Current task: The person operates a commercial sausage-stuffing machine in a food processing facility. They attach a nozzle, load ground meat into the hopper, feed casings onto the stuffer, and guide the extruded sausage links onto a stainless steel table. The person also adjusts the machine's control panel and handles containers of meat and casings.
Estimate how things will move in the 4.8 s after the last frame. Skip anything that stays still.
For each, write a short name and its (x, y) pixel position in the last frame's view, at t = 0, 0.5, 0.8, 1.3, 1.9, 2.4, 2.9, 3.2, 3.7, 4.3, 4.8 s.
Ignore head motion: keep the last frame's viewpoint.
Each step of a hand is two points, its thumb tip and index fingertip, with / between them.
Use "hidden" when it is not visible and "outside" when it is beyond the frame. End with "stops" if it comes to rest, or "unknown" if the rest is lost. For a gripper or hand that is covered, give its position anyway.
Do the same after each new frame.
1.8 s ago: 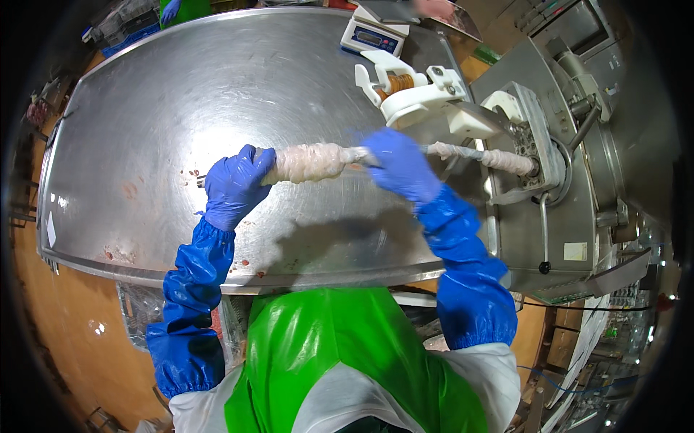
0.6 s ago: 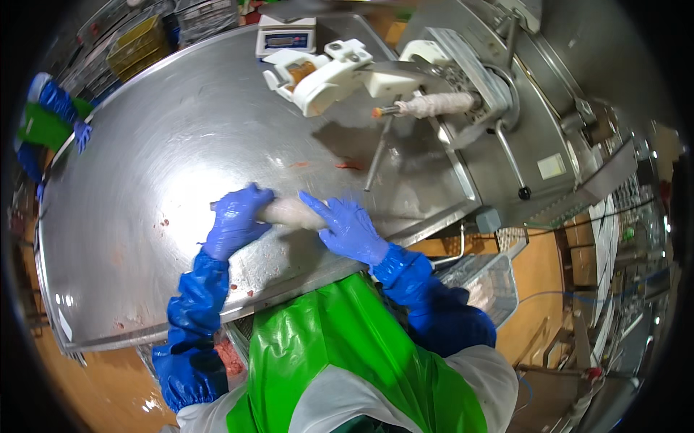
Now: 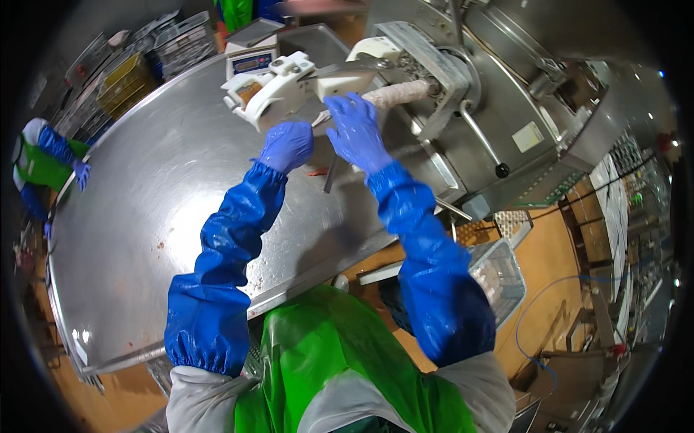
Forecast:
white plastic casing holder attachment: (271, 89) (271, 89) (271, 89) (271, 89) (271, 89) (308, 109) stops
straight metal lever rod: (331, 173) (331, 173) (331, 173) (331, 173) (387, 143) (422, 126) (427, 126) stops
left hand: (309, 135)/(304, 137) (179, 274)/(175, 275) (227, 272)/(205, 271) unknown
right hand: (338, 131)/(336, 106) (342, 120)/(336, 110) (357, 103)/(353, 98) (353, 101)/(349, 97) (370, 180)/(366, 169) (442, 172)/(447, 163) (395, 261)/(387, 263) (398, 232)/(398, 228) (358, 220)/(362, 222) (356, 101)/(342, 105) (362, 213)/(365, 218)

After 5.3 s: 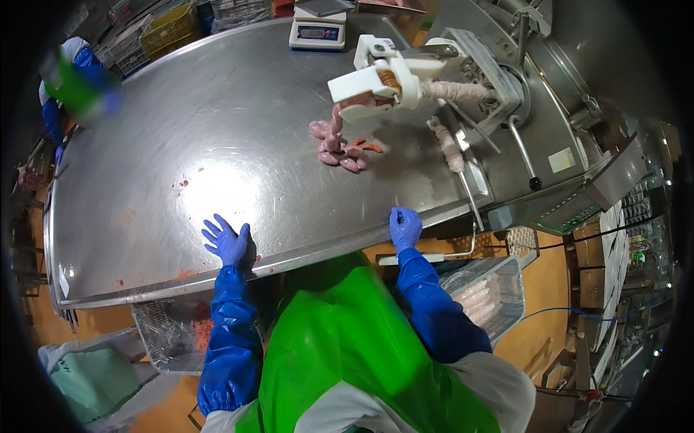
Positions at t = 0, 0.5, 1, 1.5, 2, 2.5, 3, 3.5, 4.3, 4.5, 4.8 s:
chain of pink sausage links: (337, 147) (335, 144) (276, 133) stops
left hand: (247, 225)/(214, 213) (252, 224)/(219, 211) (256, 221)/(221, 209) (279, 306)/(260, 293) (255, 370)/(243, 364) (263, 419)/(255, 422) (253, 407)/(253, 407) (257, 415)/(253, 415) (276, 419)/(261, 429) (269, 407)/(256, 422) (268, 373)/(265, 373)
right hand: (394, 207)/(396, 210) (341, 160)/(348, 157) (348, 151)/(348, 152) (296, 260)/(292, 267) (373, 276)/(372, 281) (300, 317)/(306, 319) (285, 376)/(288, 376) (261, 428)/(260, 430) (349, 321)/(352, 322) (357, 317)/(358, 313) (370, 326)/(372, 334)

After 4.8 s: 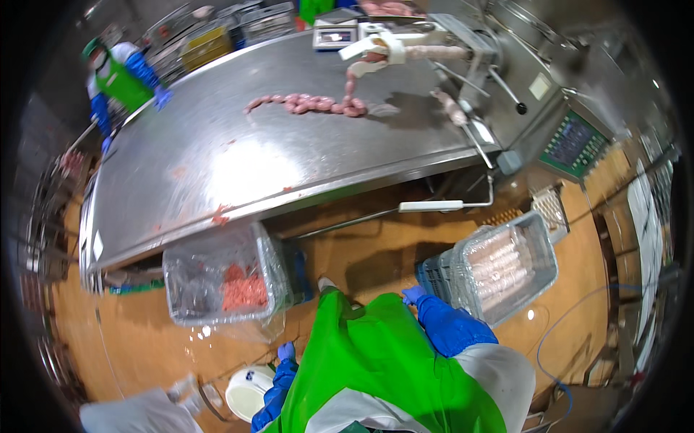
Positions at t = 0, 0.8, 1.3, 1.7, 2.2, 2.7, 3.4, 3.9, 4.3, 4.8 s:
stuffing nozzle sleeved with casing: (436, 52) (436, 52) (436, 52) (436, 52) (450, 46) (443, 47) stops
bent switch lever with white paddle: (430, 206) (430, 206) (430, 206) (430, 206) (430, 206) (430, 206) (436, 204) (425, 112) stops
left hand: (293, 340)/(290, 343) (330, 203)/(335, 203) (336, 143)/(340, 141) (348, 89)/(337, 74) (338, 81)/(336, 80) (330, 81)/(331, 79) (351, 87)/(353, 78) (354, 86)/(356, 85) (352, 89)/(356, 84) (353, 93)/(359, 91)
right hand: (402, 293)/(404, 302) (407, 235)/(404, 236) (466, 127)/(470, 123) (473, 100)/(480, 102) (404, 64)/(402, 49) (439, 114)/(437, 89) (434, 213)/(434, 224) (439, 137)/(440, 132) (410, 59)/(402, 59) (454, 69)/(449, 68)

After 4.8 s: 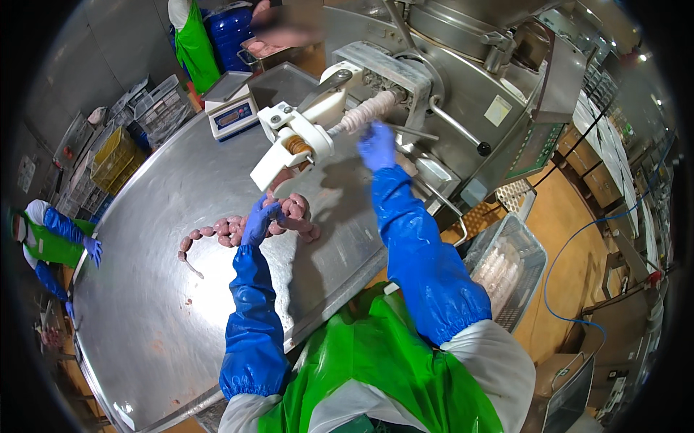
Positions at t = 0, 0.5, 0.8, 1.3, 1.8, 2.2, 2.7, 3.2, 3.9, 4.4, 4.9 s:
chain of pink sausage links: (245, 226) (248, 231) (251, 230) (262, 224) (262, 224) (256, 222) (257, 234) (254, 226) (205, 265) (129, 318) (129, 318)
straight metal lever rod: (412, 132) (412, 132) (412, 132) (412, 132) (412, 132) (390, 128) hidden hidden (388, 146) stops
bent switch lever with white paddle: (393, 287) (408, 271) stops
left hand: (277, 207)/(281, 195) (275, 202)/(272, 188) (278, 208)/(266, 194) (302, 267)/(283, 253) (280, 237)/(257, 233) (292, 190)/(288, 178) (247, 243)/(247, 228) (251, 245)/(250, 248) (265, 324)/(238, 322) (266, 308)/(238, 303) (269, 307)/(246, 302)
right hand: (377, 124)/(370, 122) (408, 265)/(402, 271) (421, 252)/(415, 256) (398, 212)/(398, 212) (385, 205)/(389, 204) (409, 142)/(417, 130) (349, 149)/(340, 127) (342, 132)/(342, 125) (205, 256)/(204, 241) (273, 296)/(266, 294) (291, 283)/(289, 285)

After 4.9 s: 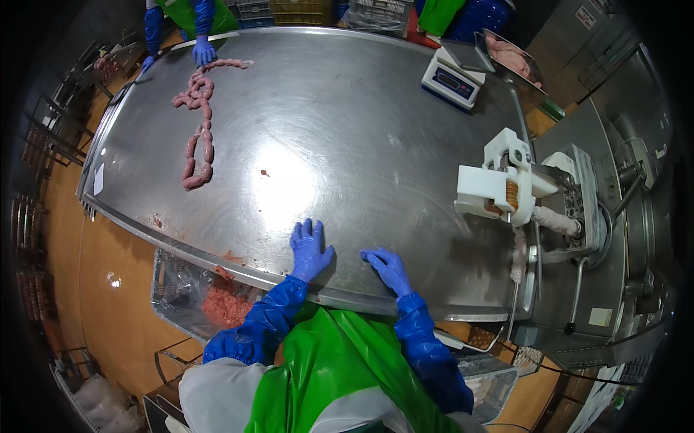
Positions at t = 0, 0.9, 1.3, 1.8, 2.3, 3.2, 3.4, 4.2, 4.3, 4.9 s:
white plastic casing holder attachment: (501, 186) (501, 186) (501, 186) (501, 186) (501, 186) (501, 186) (501, 186) (491, 165) (501, 154) (491, 146)
straight metal lever rod: (539, 258) (539, 258) (539, 258) (539, 258) (539, 258) (539, 258) (539, 258) (502, 238) (509, 222) (496, 241)
left hand: (330, 248)/(318, 223) (414, 303)/(432, 271) (414, 301)/(432, 270) (411, 301)/(428, 269) (406, 299)/(426, 267) (411, 306)/(428, 273) (413, 302)/(429, 272) (483, 264)/(489, 255) (507, 227)/(518, 214) (513, 203)/(509, 201)
right hand: (371, 256)/(366, 254) (559, 359)/(554, 353) (583, 343)/(577, 339) (586, 354)/(578, 352) (585, 362)/(580, 359) (577, 362)/(571, 359) (572, 361)/(565, 363) (460, 252)/(467, 248) (451, 234)/(462, 237) (490, 309)/(491, 307)

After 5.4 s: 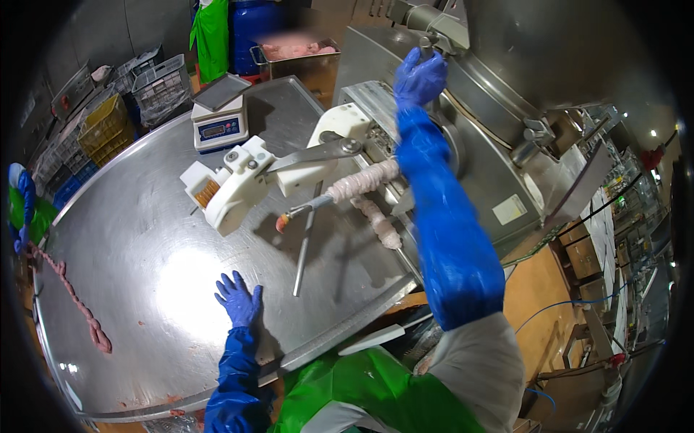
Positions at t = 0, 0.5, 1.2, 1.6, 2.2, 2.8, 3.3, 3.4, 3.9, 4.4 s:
white plastic casing holder attachment: (229, 184) (229, 184) (229, 184) (229, 184) (206, 156) (224, 82) hidden hidden hidden hidden
stuffing nozzle sleeved with casing: (362, 181) (362, 181) (362, 181) (362, 181) (291, 155) (259, 109) (255, 103) (255, 102) (251, 97) (251, 97)
straight metal lever rod: (305, 246) (305, 246) (305, 246) (305, 246) (315, 197) (224, 136) (225, 114) (227, 112) (211, 115) (211, 115)
steel linking head with black-knobbed handle: (388, 124) (388, 124) (405, 160) (408, 153) (360, 162) (318, 132) (298, 125) (295, 126) stops
small dark metal gear coupling: hidden hidden hidden hidden hidden hidden (286, 196) (286, 196) (286, 196) (278, 183)
small metal spring ring: hidden hidden hidden hidden hidden hidden (342, 221) (342, 221) (338, 249) (334, 277)
left hand: (258, 288)/(232, 274) (258, 286)/(232, 272) (253, 284)/(228, 271) (416, 292)/(432, 265) (373, 234)/(372, 231) (261, 186)/(262, 159) (233, 149)/(226, 144) (230, 147)/(222, 145) (228, 163)/(227, 149) (287, 190)/(284, 184)
right hand: (419, 57)/(443, 50) (449, 197)/(466, 184) (452, 241)/(458, 240) (457, 233)/(461, 233) (356, 248)/(367, 247) (297, 266)/(302, 263) (323, 247)/(342, 234) (325, 243)/(340, 228) (323, 240)/(320, 228) (336, 283)/(336, 270)

